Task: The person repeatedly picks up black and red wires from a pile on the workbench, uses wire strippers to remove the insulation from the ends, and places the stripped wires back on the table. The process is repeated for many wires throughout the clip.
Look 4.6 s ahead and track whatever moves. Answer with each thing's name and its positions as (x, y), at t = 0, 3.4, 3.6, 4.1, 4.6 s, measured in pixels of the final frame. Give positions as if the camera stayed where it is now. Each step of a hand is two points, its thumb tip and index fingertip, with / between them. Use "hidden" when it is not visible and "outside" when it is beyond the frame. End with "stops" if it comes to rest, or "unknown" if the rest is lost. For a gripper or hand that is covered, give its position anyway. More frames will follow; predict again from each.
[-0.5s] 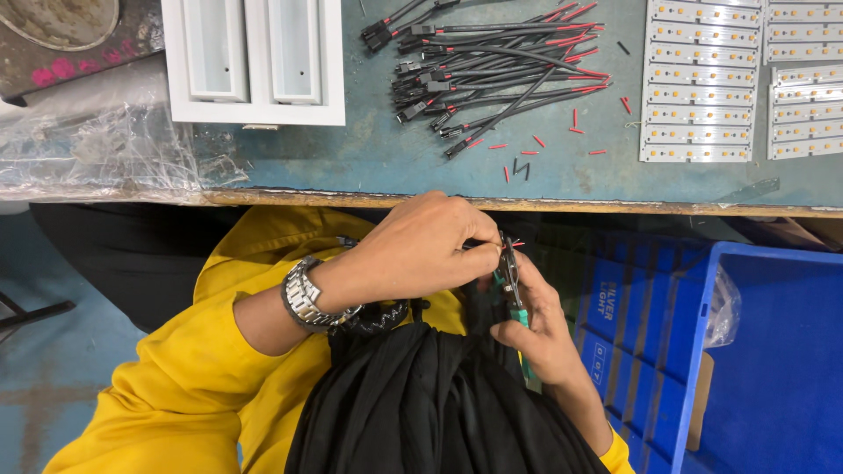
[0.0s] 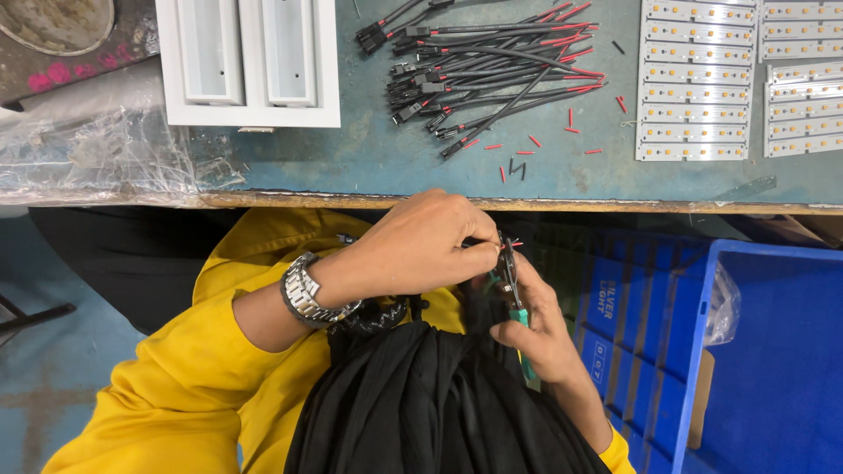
black and red connector wires: hidden hidden (459, 143) (446, 238) (454, 245)
left hand: (490, 253)/(476, 258) outside/(429, 7) (465, 159)/(477, 157) (459, 241)/(476, 227) (462, 247)/(481, 240)

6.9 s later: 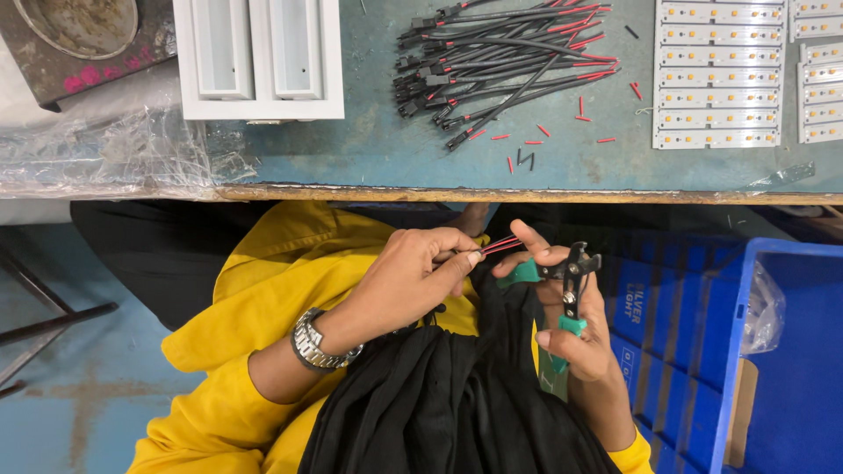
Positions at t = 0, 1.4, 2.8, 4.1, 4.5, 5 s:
green-handled wire strippers: (565, 296) (527, 296) (520, 300) stops
left hand: (475, 256)/(476, 263) (483, 261)/(486, 252) (490, 257)/(495, 247) (488, 256)/(489, 248) (488, 255)/(491, 246) (490, 253)/(493, 256)
right hand: (544, 340)/(540, 253) (518, 333)/(497, 271) (509, 341)/(494, 256) (505, 338)/(486, 256) (502, 338)/(484, 257) (502, 335)/(481, 262)

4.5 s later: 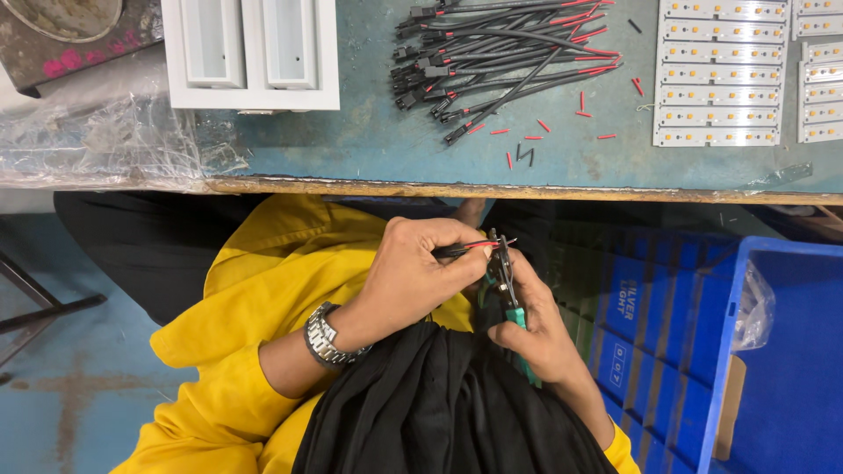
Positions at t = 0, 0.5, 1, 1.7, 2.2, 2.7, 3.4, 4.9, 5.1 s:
green-handled wire strippers: (510, 294) (510, 295) (507, 295) (516, 287) (529, 287) (518, 298) (518, 297) (508, 297) (508, 296)
left hand: (484, 251)/(487, 242) (487, 250)/(490, 252) (480, 252)/(483, 251) (482, 251)/(490, 247) (468, 233)/(478, 226) (488, 250)/(482, 252) (484, 261)/(488, 251) (481, 255)/(478, 244) (480, 254)/(478, 243)
right hand: (497, 334)/(480, 253) (497, 332)/(477, 258) (495, 332)/(475, 257) (507, 330)/(490, 247) (517, 327)/(504, 241) (508, 337)/(492, 255) (506, 335)/(494, 251) (498, 337)/(482, 252) (499, 336)/(479, 254)

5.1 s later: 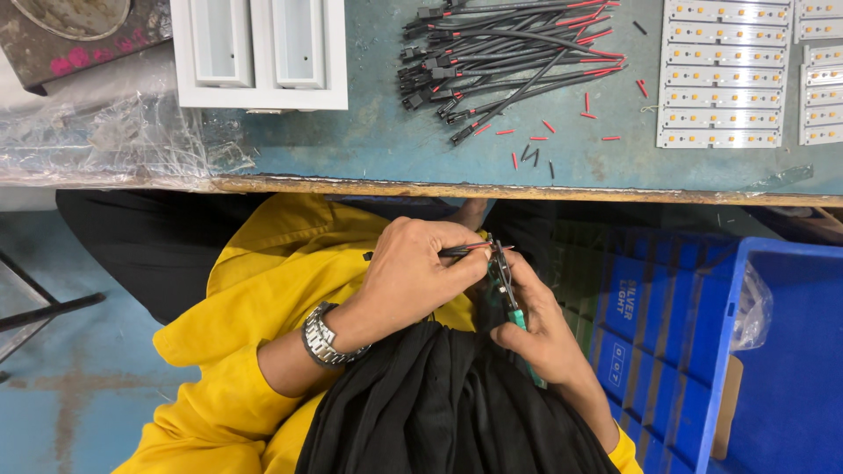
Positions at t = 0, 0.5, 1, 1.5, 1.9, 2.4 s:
green-handled wire strippers: (510, 296) (528, 279) (547, 251) (552, 229) (565, 236) (548, 267)
black and red connector wires: (452, 252) (474, 222) (499, 184) (505, 152) (502, 152) outside
left hand: (483, 253)/(481, 243) (502, 238)/(501, 240) (528, 207)/(528, 218) (541, 173)/(536, 180) (546, 165)/(537, 174) outside/(547, 38)
right hand: (501, 335)/(481, 254) (517, 322)/(498, 231) (533, 297)/(520, 201) (537, 269)/(523, 185) (554, 285)/(542, 185) (549, 310)/(529, 223)

